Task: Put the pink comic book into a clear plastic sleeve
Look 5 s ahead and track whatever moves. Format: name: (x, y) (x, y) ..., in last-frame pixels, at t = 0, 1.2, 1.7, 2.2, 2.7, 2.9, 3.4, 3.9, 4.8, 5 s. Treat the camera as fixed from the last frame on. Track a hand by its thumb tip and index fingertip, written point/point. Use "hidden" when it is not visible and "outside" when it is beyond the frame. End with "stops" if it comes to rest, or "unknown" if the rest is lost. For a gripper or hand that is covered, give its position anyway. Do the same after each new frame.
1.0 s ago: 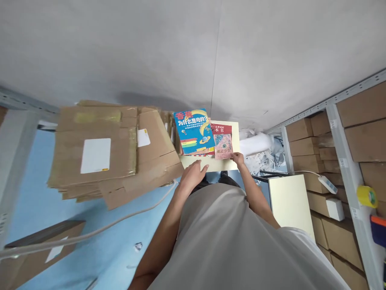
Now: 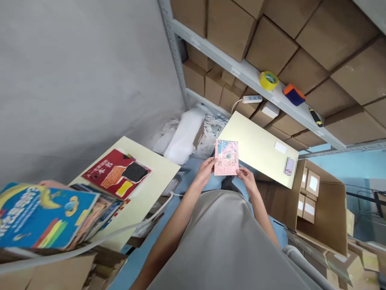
pink comic book: (226, 158) (278, 144) (278, 142) (277, 147) (275, 150) (276, 148) (277, 148) (279, 147) (279, 140) (275, 146)
left hand: (220, 158)/(220, 160) (274, 141)/(266, 143) (282, 144)/(276, 145) (271, 143)/(265, 140) (276, 147)/(268, 147) (277, 148)/(270, 147) (270, 146)/(264, 143) (273, 146)/(268, 143) (282, 151)/(281, 148) (272, 144)/(266, 138)
right hand: (236, 169)/(237, 171) (287, 145)/(278, 146) (282, 145)/(276, 145) (285, 148)/(277, 148) (281, 151)/(277, 153) (281, 149)/(279, 150) (287, 149)/(280, 149) (288, 149)/(280, 148) (283, 145)/(276, 145) (285, 148)/(277, 147)

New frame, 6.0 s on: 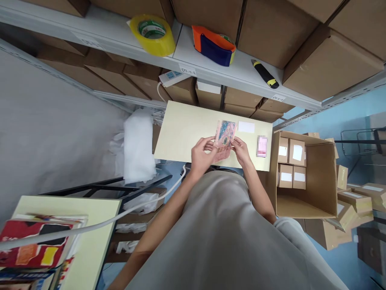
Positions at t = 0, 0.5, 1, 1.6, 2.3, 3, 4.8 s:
pink comic book: (224, 140) (211, 136) (218, 139) (222, 143) (211, 138) (180, 123) (176, 124)
left hand: (216, 146)/(216, 138) (220, 142)/(222, 140) (209, 141)/(206, 139) (207, 141)/(207, 142) (201, 143)/(200, 139) (173, 129)/(172, 122) (129, 164)/(126, 164)
right hand: (229, 139)/(228, 138) (207, 150)/(208, 144) (231, 140)/(228, 140) (236, 140)/(233, 139) (221, 147)/(221, 145) (186, 124)/(189, 123) (146, 162)/(148, 161)

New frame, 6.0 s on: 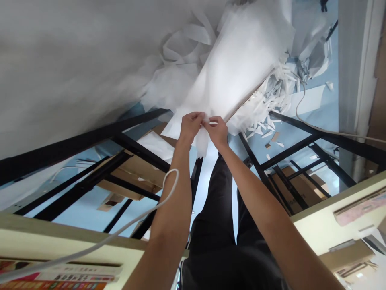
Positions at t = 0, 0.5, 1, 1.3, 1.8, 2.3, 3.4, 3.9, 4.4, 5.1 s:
translucent plastic wrapping sheet: (229, 77) (232, 76) (232, 77) (234, 82) (293, 218) (359, 272) (336, 231) (361, 249) (348, 246) (342, 228)
left hand: (205, 113)/(205, 116) (209, 114)/(206, 120) (205, 115)/(204, 116) (199, 104)/(195, 99) (247, 105)/(244, 105) outside (329, 225)/(339, 216) (359, 256)/(349, 249) (336, 219)/(338, 213) (330, 213)/(335, 218)
right hand: (201, 121)/(207, 120) (203, 122)/(210, 121) (208, 123)/(206, 124) (206, 125)/(207, 129) (346, 229)/(358, 236) outside (349, 236)/(335, 234) (357, 245)/(357, 235) (369, 265)/(352, 258) (350, 242)/(341, 240)

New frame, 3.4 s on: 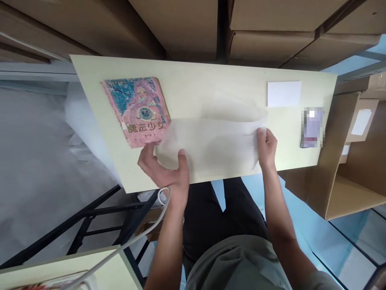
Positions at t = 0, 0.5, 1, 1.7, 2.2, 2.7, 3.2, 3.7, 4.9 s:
pink comic book: (139, 111) (139, 111) (139, 111) (139, 111) (139, 111) (129, 111) (49, 109) (194, 140) (197, 141)
translucent plastic wrapping sheet: (214, 145) (218, 142) (265, 138) (227, 133) (219, 142) (225, 144) (222, 143) (224, 136) (235, 138)
left hand: (185, 153)/(156, 143) (204, 156)/(199, 159) (224, 130)/(213, 124) (161, 147)/(159, 148) (160, 155)/(156, 155) (135, 139)/(128, 137) (86, 155)/(99, 165) (186, 158)/(185, 161) (196, 150)/(193, 149)
right hand: (259, 126)/(258, 138) (247, 133)/(260, 117) (295, 135)/(288, 143) (306, 120)/(304, 128) (278, 122)/(283, 112) (176, 138)/(174, 133) (180, 131)/(175, 131) (212, 143)/(215, 143) (216, 145)/(217, 145)

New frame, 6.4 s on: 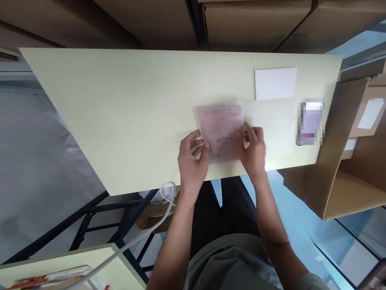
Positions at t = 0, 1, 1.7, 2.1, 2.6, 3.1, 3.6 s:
pink comic book: (221, 133) (200, 138) (196, 143) (202, 151) (236, 149) (149, 136) (100, 108)
translucent plastic wrapping sheet: (241, 131) (209, 135) (202, 143) (207, 148) (236, 148) (142, 134) (94, 105)
left hand: (205, 144)/(198, 132) (215, 149)/(215, 138) (184, 148)/(173, 140) (195, 165)/(188, 155) (227, 157)/(218, 145) (123, 139)/(125, 129) (86, 123)/(75, 111)
right hand: (239, 134)/(239, 128) (224, 148)/(218, 145) (219, 152)/(217, 151) (218, 151)/(218, 151) (244, 154)/(244, 153) (155, 137)/(164, 125) (112, 119)/(123, 92)

